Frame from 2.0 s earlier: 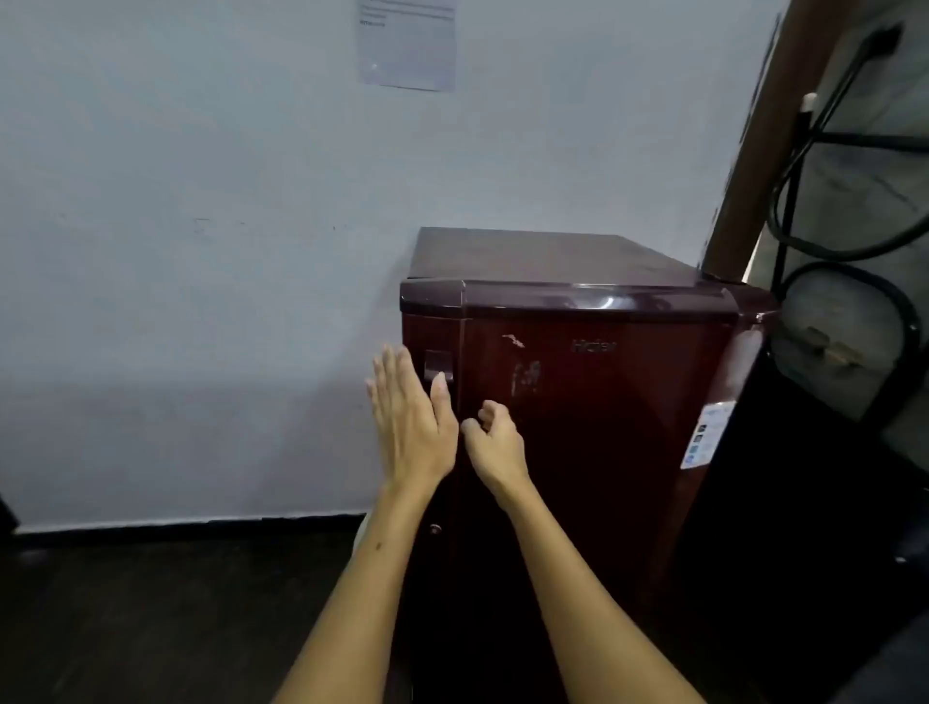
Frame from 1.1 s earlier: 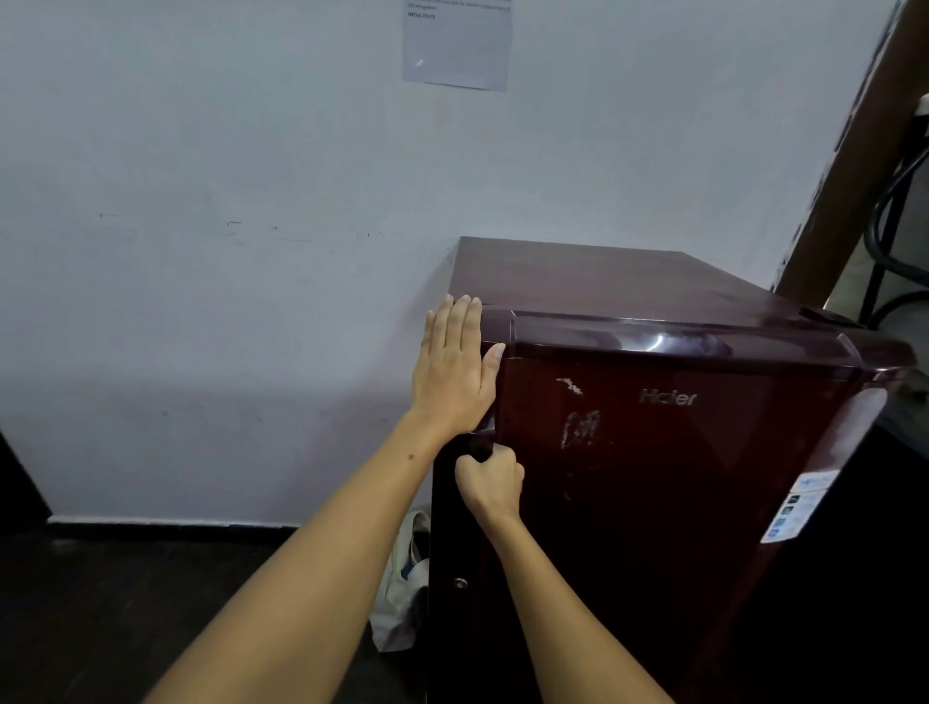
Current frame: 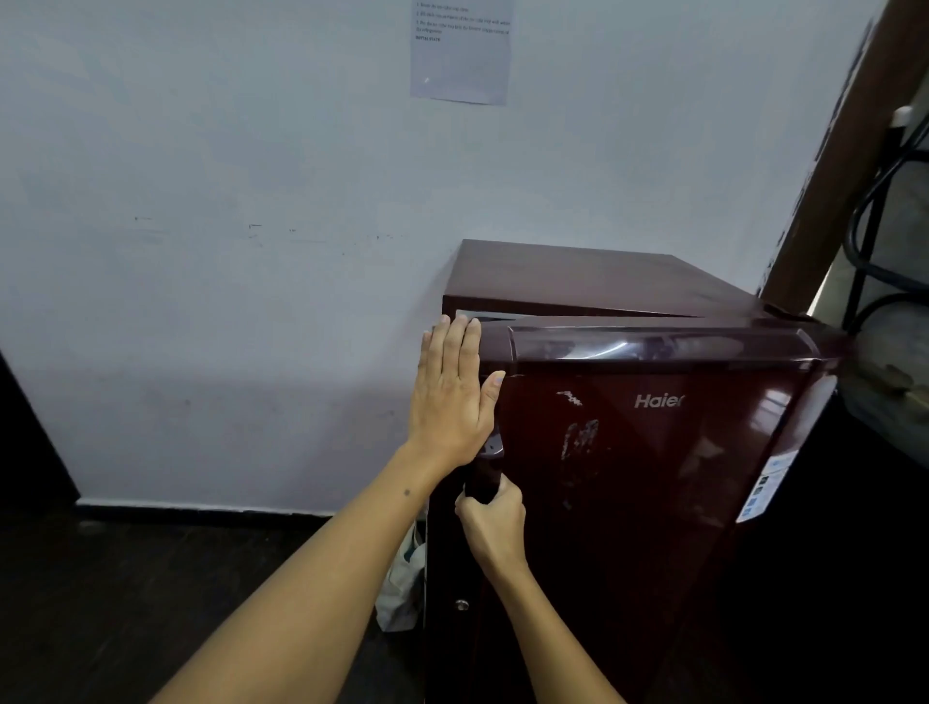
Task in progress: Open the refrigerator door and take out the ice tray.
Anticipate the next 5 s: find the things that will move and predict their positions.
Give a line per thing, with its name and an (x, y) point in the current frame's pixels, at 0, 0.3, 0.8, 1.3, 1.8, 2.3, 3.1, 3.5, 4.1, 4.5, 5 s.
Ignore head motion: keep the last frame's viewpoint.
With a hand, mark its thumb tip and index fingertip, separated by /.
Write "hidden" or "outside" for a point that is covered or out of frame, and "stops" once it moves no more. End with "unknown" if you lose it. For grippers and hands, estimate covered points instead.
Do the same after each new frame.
maroon refrigerator door: (610, 515) (644, 562) (751, 683) outside outside outside outside outside (825, 533) stops
left hand: (496, 366)/(470, 325) (539, 417)/(499, 362) (798, 646)/(718, 527) outside outside outside outside outside (671, 552)/(642, 518) (551, 487)/(536, 471) (523, 421)/(513, 412)
right hand: (465, 497)/(466, 500) (493, 572)/(498, 566) outside outside unknown

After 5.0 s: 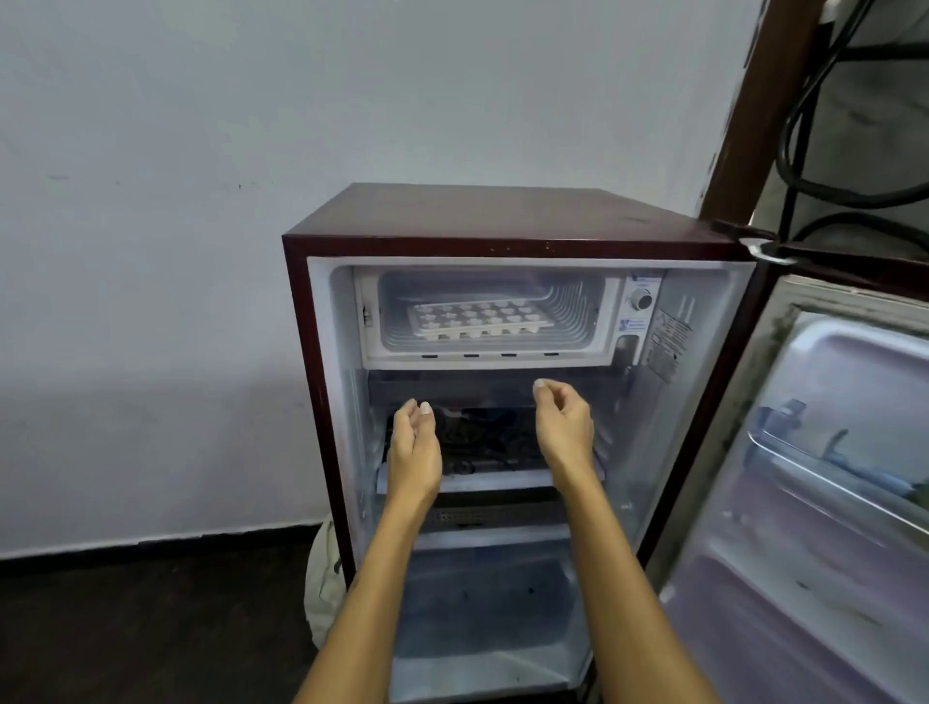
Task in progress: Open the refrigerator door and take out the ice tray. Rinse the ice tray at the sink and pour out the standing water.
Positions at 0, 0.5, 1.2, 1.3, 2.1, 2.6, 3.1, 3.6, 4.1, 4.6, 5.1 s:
white ice tray: (480, 318) (483, 318) (477, 313) (476, 319) (556, 575) outside hidden hidden hidden hidden hidden
left hand: (423, 404)/(413, 393) (427, 312)/(414, 311) (400, 316)/(388, 314) (393, 329)/(387, 324) (425, 570)/(409, 555) outside unknown
right hand: (542, 380)/(534, 382) (552, 300)/(549, 312) (555, 317)/(554, 319) (560, 323)/(564, 322) (716, 698)/(693, 648) unknown

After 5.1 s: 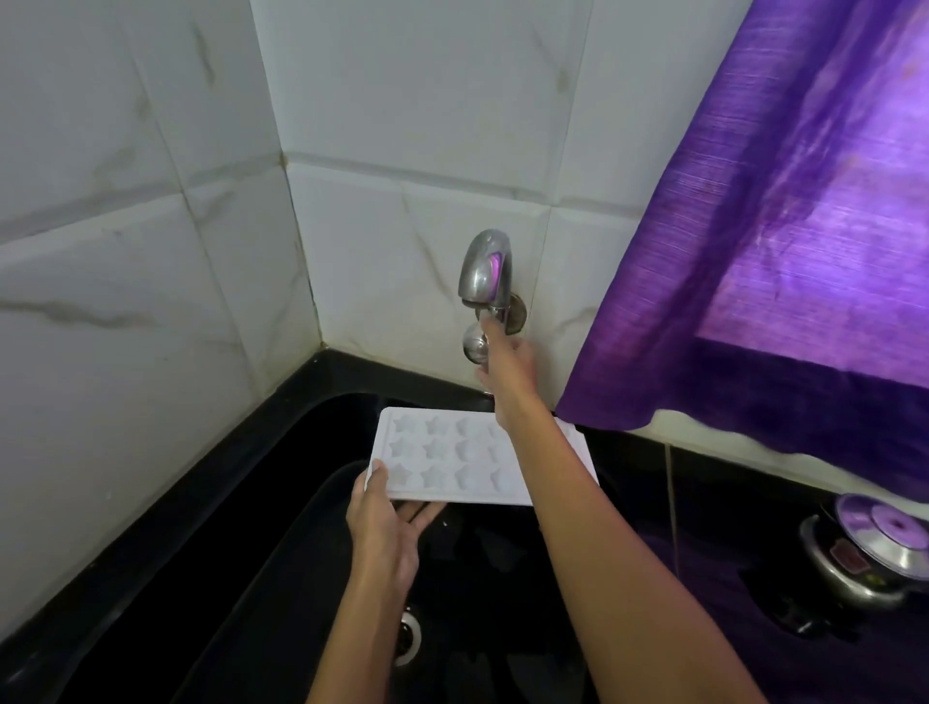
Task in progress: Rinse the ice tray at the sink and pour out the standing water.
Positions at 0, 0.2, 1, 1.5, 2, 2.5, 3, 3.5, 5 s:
white ice tray: (479, 457) (494, 454) (499, 487) (489, 495) (481, 515) (496, 523) (465, 537) (469, 538) (451, 570)
left hand: (382, 461)/(394, 450) (394, 459)/(409, 449) (390, 500)/(408, 482) (381, 517)/(403, 502) (370, 534)/(393, 518) (386, 543)/(413, 529) (356, 546)/(388, 535) (374, 553)/(401, 539) (325, 529)/(358, 555)
right hand: (478, 318)/(485, 338) (467, 325)/(478, 341) (399, 467)/(436, 419) (380, 498)/(399, 448) (384, 515)/(426, 464) (391, 529)/(417, 477) (453, 532)/(488, 485) (466, 577)/(469, 520) (488, 522)/(535, 527)

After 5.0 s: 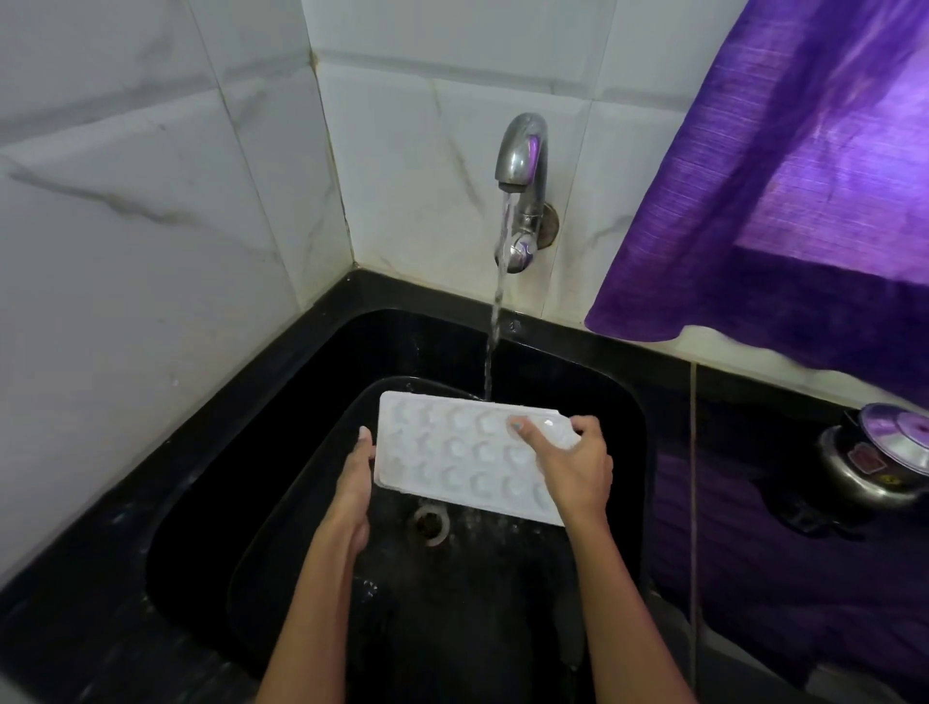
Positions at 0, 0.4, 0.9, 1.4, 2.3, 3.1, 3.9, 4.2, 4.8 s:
white ice tray: (479, 457) (498, 444) (551, 430) (549, 425) (468, 407) (425, 388) (468, 381) (462, 378) (459, 396)
left hand: (365, 419)/(394, 449) (407, 425)/(410, 430) (453, 408)/(465, 411) (457, 389)/(465, 398) (376, 394)/(387, 402) (323, 390)/(355, 384) (372, 381)/(385, 380) (367, 377)/(386, 372) (352, 398)/(377, 390)
right hand: (515, 416)/(559, 425) (562, 427)/(573, 436) (643, 428)/(659, 428) (653, 431)/(657, 426) (571, 396)/(578, 389) (515, 373)/(524, 355) (511, 279)/(544, 278) (504, 228)/(505, 256) (558, 307)/(553, 292)

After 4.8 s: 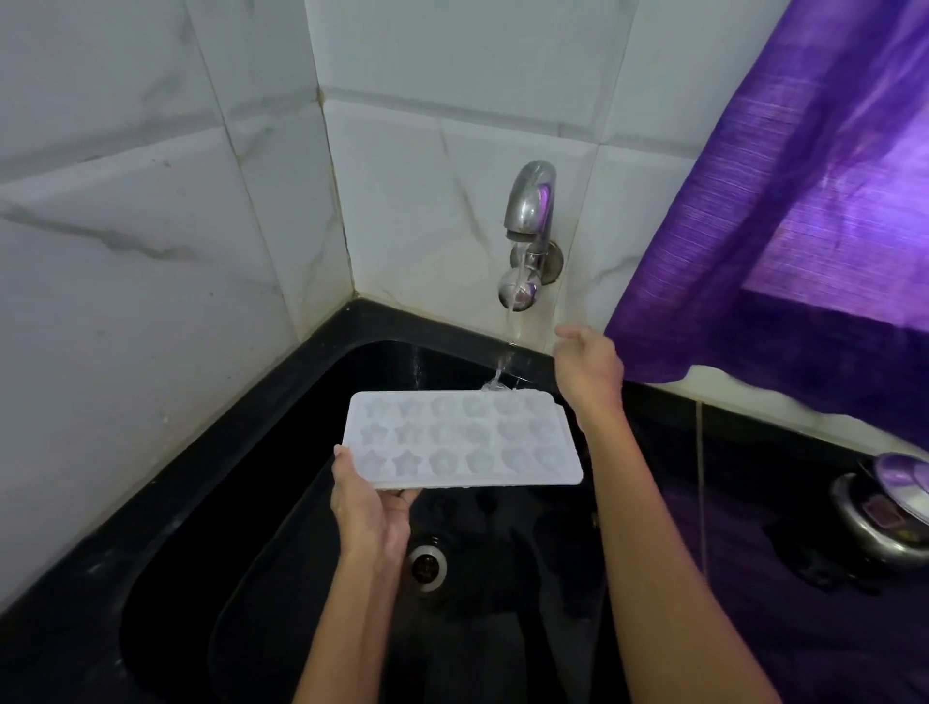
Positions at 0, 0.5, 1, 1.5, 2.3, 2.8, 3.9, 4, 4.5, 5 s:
white ice tray: (460, 438) (470, 471) (465, 470) (466, 482) (473, 494) (473, 495) (484, 502) stops
left hand: (349, 441)/(375, 431) (355, 466)/(387, 455) (327, 468)/(390, 445) (335, 485)/(387, 462) (344, 496)/(396, 473) (341, 500)/(391, 476) (352, 500)/(400, 482) stops
right hand: (563, 348)/(558, 331) (594, 445)/(562, 466) (602, 444)/(577, 480) (582, 474)/(560, 437) (576, 481)/(557, 476) (573, 482)/(555, 464) (551, 475)/(544, 468) (553, 484)/(540, 469) (545, 482)/(535, 474) (553, 484)/(534, 468)

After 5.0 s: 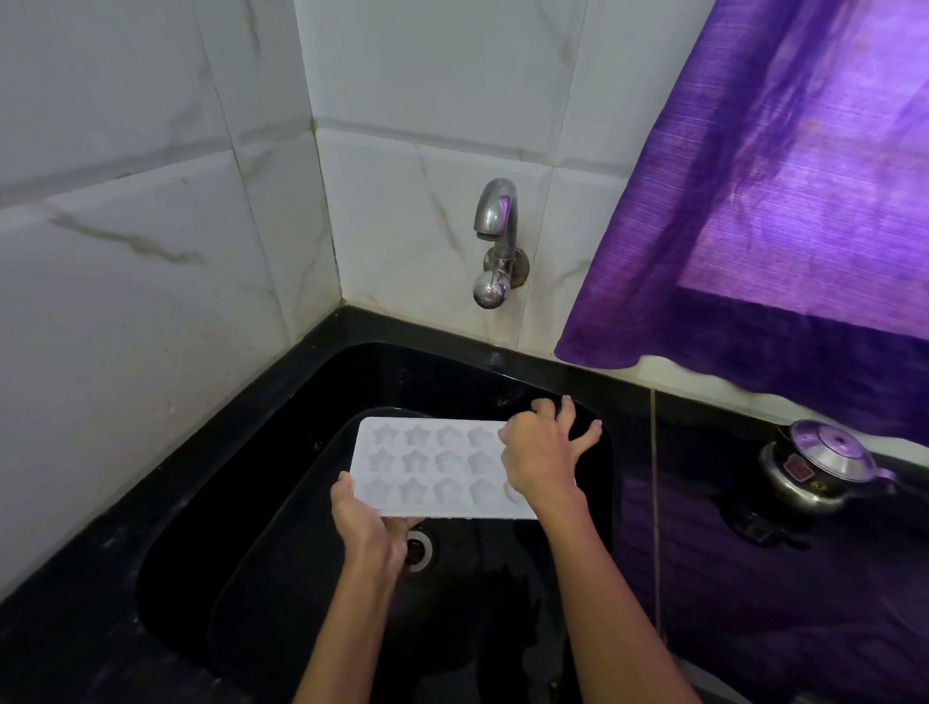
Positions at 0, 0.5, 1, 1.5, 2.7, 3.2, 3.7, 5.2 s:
white ice tray: (462, 469) (464, 470) (468, 469) (469, 470) (466, 468) (477, 467) (483, 467) (490, 470)
left hand: (347, 471)/(389, 455) (350, 469)/(392, 454) (351, 473)/(395, 455) (353, 471)/(401, 454) (349, 473)/(396, 454) (358, 469)/(402, 451) (363, 468)/(409, 450) (370, 469)/(414, 455)
right hand: (524, 453)/(507, 442) (502, 455)/(480, 436) (495, 463)/(475, 437) (481, 454)/(448, 430) (475, 456)/(440, 425) (455, 454)/(419, 426) (452, 449)/(432, 432) (432, 461)/(400, 425)

